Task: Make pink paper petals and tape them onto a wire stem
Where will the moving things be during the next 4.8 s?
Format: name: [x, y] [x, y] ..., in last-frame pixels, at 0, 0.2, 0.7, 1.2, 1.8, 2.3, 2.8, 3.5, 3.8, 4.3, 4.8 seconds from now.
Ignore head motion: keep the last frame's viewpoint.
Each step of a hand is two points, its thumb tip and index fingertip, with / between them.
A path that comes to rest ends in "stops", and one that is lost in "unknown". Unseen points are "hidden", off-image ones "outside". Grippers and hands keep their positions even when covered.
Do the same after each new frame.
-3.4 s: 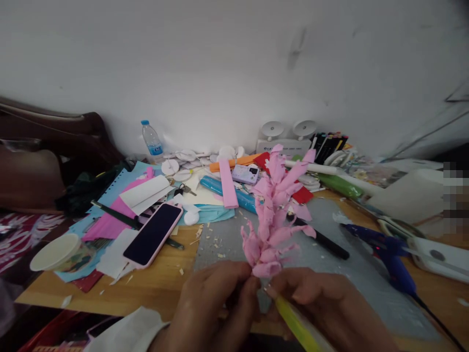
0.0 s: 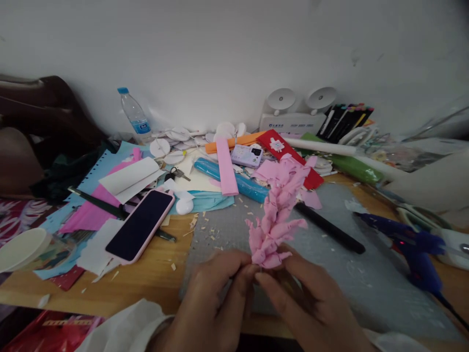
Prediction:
pink paper flower on wire stem: [277, 220] [279, 217] [284, 221] [280, 214] [278, 210] [282, 212] [286, 219] [275, 215] [269, 209] [270, 215] [266, 200]
left hand: [251, 268]/[254, 295] [250, 280]/[259, 285] [252, 278]/[263, 278] [250, 275]/[260, 267] [268, 258]/[269, 292] [267, 276]/[260, 301] [267, 274]/[284, 313] [253, 275]/[258, 295] [253, 261]/[254, 294] [256, 261]/[259, 308] [261, 236]/[260, 255]
right hand: [263, 276]/[261, 285] [261, 264]/[258, 280] [265, 265]/[264, 278] [271, 274]/[268, 290] [267, 260]/[267, 275] [263, 263]/[263, 271] [264, 269]/[268, 281] [260, 264]/[254, 255] [265, 262]/[264, 271] [258, 260]/[256, 263] [260, 234]/[257, 236]

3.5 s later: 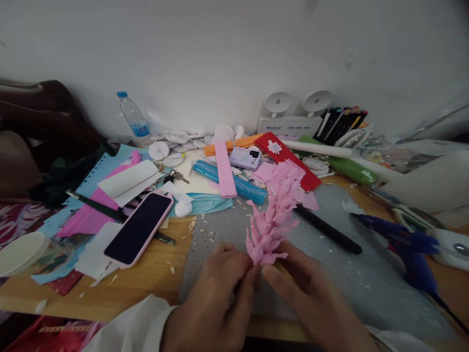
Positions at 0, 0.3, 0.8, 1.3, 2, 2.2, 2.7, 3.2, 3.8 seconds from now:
pink paper flower on wire stem: [273, 217] [267, 211] [267, 217] [263, 202] [254, 195] [256, 196] [260, 200] [262, 200] [263, 197]
left hand: [251, 277]/[257, 296] [251, 262]/[253, 295] [254, 263]/[257, 309] [258, 237]/[258, 257] [250, 222]/[254, 236] [250, 222]/[253, 238] [249, 227]/[250, 246] [250, 224]/[256, 242] [254, 229]/[253, 251]
right hand: [257, 266]/[252, 257] [263, 264]/[262, 272] [256, 261]/[254, 264] [258, 236]/[255, 238] [258, 224]/[256, 232] [259, 225]/[257, 234] [253, 231]/[254, 233] [259, 227]/[258, 237] [257, 226]/[259, 237]

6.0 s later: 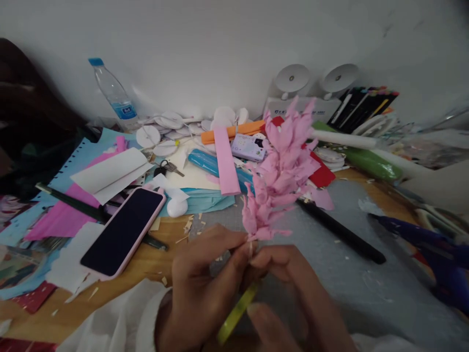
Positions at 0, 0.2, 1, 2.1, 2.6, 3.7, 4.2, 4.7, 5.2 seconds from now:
pink paper flower on wire stem: [277, 176] [275, 188] [280, 207] [294, 213] [310, 214] [278, 204] [282, 207] [283, 205] [279, 203]
yellow roll of clear tape: [237, 313] [258, 287] outside [308, 328] [325, 323] [296, 300] [295, 308] [293, 319] [291, 304]
left hand: [250, 247]/[260, 254] [252, 250]/[262, 259] [257, 261]/[263, 276] [268, 295]/[268, 324] [265, 273]/[278, 279] [258, 253]/[267, 256] [271, 262]/[261, 271] [257, 258]/[264, 270] [260, 256]/[263, 257]
right hand: [253, 284]/[254, 267] [265, 255]/[263, 268] [276, 278]/[283, 296] [270, 278]/[269, 283] [282, 264]/[279, 276] [270, 249]/[261, 252] [276, 265]/[270, 274] [271, 267]/[263, 276] [274, 254]/[266, 264]

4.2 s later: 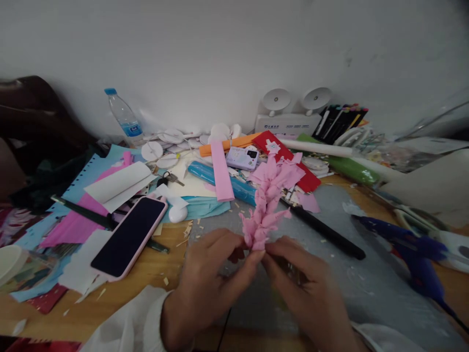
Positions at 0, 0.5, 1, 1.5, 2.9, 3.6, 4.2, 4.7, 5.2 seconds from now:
pink paper flower on wire stem: [265, 207] [265, 205] [264, 205] [261, 209] [245, 207] [239, 199] [229, 190] [225, 189] [237, 192]
yellow roll of clear tape: [276, 291] [272, 296] [273, 287] [279, 292] [260, 242] [239, 241] [245, 234] [242, 237] [249, 236]
black utility knife: [325, 231] [325, 231] [325, 231] [325, 231] [325, 231] [309, 219] [331, 243] [305, 233] [316, 213]
left hand: [256, 252]/[247, 260] [245, 250]/[250, 259] [249, 250]/[251, 251] [249, 248]/[250, 266] [243, 230]/[237, 246] [236, 225]/[237, 241] [227, 220]/[230, 239] [224, 218]/[224, 237] [232, 224]/[235, 238]
right hand: [261, 255]/[256, 263] [256, 257]/[249, 264] [259, 247]/[253, 256] [251, 247]/[249, 258] [254, 251]/[240, 228] [309, 222]/[308, 214] [322, 223]/[336, 214] [287, 207]/[278, 202] [287, 209]/[286, 212]

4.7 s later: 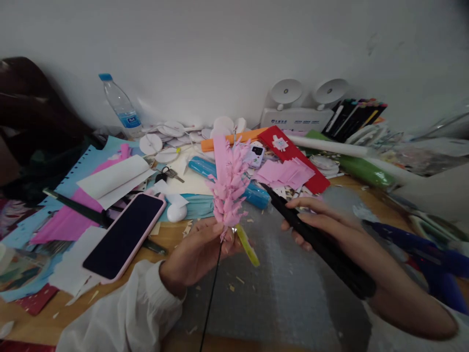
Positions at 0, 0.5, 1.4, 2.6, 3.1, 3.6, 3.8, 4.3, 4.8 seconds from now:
pink paper flower on wire stem: [229, 190] [243, 194] [262, 203] [244, 199] [247, 199] [250, 202] [250, 202] [247, 203] [244, 203]
yellow roll of clear tape: [248, 246] [255, 249] hidden [251, 237] [263, 240] [266, 236] [265, 238] [265, 238] [262, 233]
black utility knife: [321, 244] [333, 220] hidden [311, 261] [308, 270] [289, 281] [284, 281] [279, 276] [288, 275]
left hand: [227, 224]/[228, 245] [236, 230]/[239, 246] [255, 238]/[260, 253] [241, 227]/[246, 236] [243, 229]/[252, 232] [246, 234]/[254, 240] [247, 235]/[253, 240] [248, 234]/[254, 239] [243, 228]/[246, 239]
right hand: [299, 212]/[287, 205] [298, 214]/[295, 217] unknown

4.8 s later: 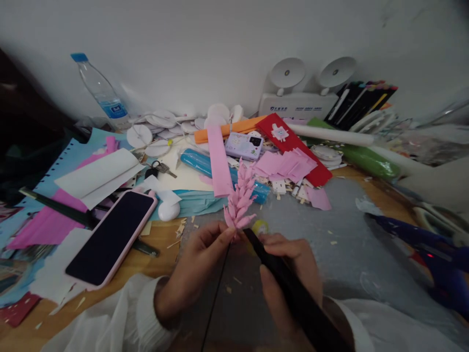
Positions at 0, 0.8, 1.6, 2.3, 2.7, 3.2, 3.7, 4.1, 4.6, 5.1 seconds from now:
pink paper flower on wire stem: [240, 200] [216, 205] [215, 206] [214, 206] [208, 203] [202, 201] [242, 202] hidden [289, 221] [275, 211]
yellow roll of clear tape: [259, 231] [236, 231] [236, 231] [236, 231] [236, 231] [236, 231] [236, 231] [288, 302] [383, 340] [377, 348]
black utility knife: [290, 288] [294, 285] [278, 289] [274, 294] [270, 296] [295, 278] [300, 251] [314, 255] stops
left hand: [239, 230]/[243, 240] [214, 232]/[212, 246] [210, 234]/[209, 246] [210, 234]/[207, 249] [204, 230]/[197, 251] [200, 232]/[195, 255] [236, 243]/[242, 262] unknown
right hand: [264, 262]/[269, 255] [241, 244]/[243, 244] [228, 252]/[228, 248] [229, 264]/[228, 256] [228, 268]/[228, 259] [242, 246]/[243, 246] [319, 228]/[300, 215] outside outside unknown

